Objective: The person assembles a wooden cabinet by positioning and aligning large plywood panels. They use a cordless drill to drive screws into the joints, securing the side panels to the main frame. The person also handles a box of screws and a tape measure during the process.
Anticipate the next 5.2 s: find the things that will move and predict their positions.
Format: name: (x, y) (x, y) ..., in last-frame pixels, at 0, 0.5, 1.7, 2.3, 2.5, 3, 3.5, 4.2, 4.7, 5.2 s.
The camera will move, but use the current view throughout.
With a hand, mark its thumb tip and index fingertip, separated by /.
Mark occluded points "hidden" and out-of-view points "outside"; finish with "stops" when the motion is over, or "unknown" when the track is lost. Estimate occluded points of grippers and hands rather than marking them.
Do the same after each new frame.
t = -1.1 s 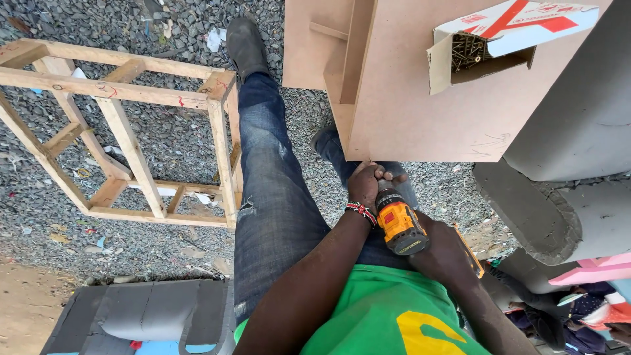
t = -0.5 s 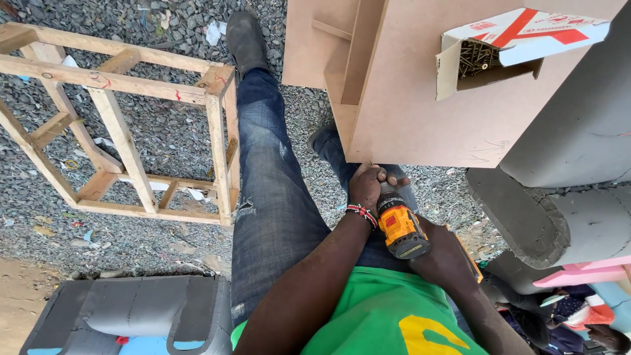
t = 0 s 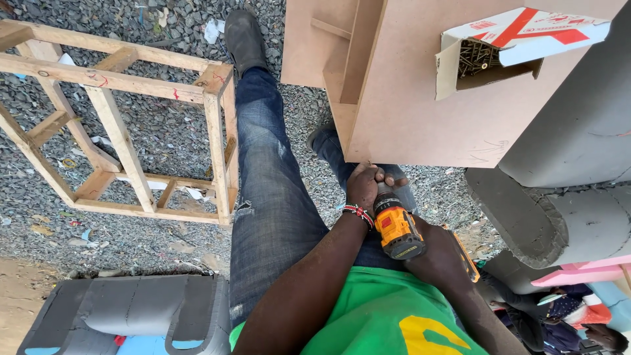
orange and black cordless drill: (397, 230) (398, 227) (396, 223) (397, 223) (396, 221) (397, 218) (401, 213) (399, 210) stops
left hand: (382, 166)/(385, 166) (381, 165)/(385, 166) (378, 150)/(389, 164) (403, 187)/(404, 190) (402, 187)/(403, 191) (403, 184)/(405, 188) (405, 179)/(406, 183) (403, 174)/(403, 176) (405, 171)/(406, 174) (404, 169)/(405, 172)
right hand: (401, 250)/(401, 229) (400, 246)/(402, 217) (401, 246)/(406, 211) (401, 247)/(409, 209) (403, 245)/(408, 207) (399, 239)/(410, 204) (399, 232)/(412, 204) (400, 227)/(413, 197) (400, 228)/(414, 193) (399, 227)/(414, 191)

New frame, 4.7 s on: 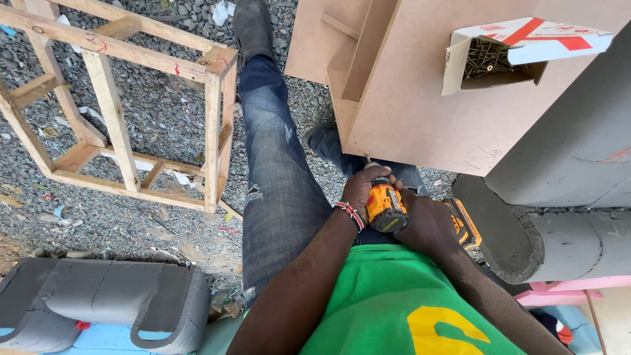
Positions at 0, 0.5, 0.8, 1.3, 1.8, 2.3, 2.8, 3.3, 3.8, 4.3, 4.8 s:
orange and black cordless drill: (386, 206) (385, 205) (387, 203) (379, 194) (369, 208) (393, 227) (439, 168) hidden hidden hidden hidden
left hand: (396, 171)/(396, 175) (394, 169)/(396, 172) (392, 167)/(394, 172) (383, 156)/(370, 153) (448, 65)/(470, 41) (465, 65)/(466, 41) (391, 40)/(382, 31) unknown
right hand: (385, 227)/(401, 194) (385, 225)/(402, 193) (393, 217)/(401, 186) (383, 210)/(390, 185) (378, 233)/(377, 204) (391, 251)/(396, 221) (416, 187)/(421, 160) unknown

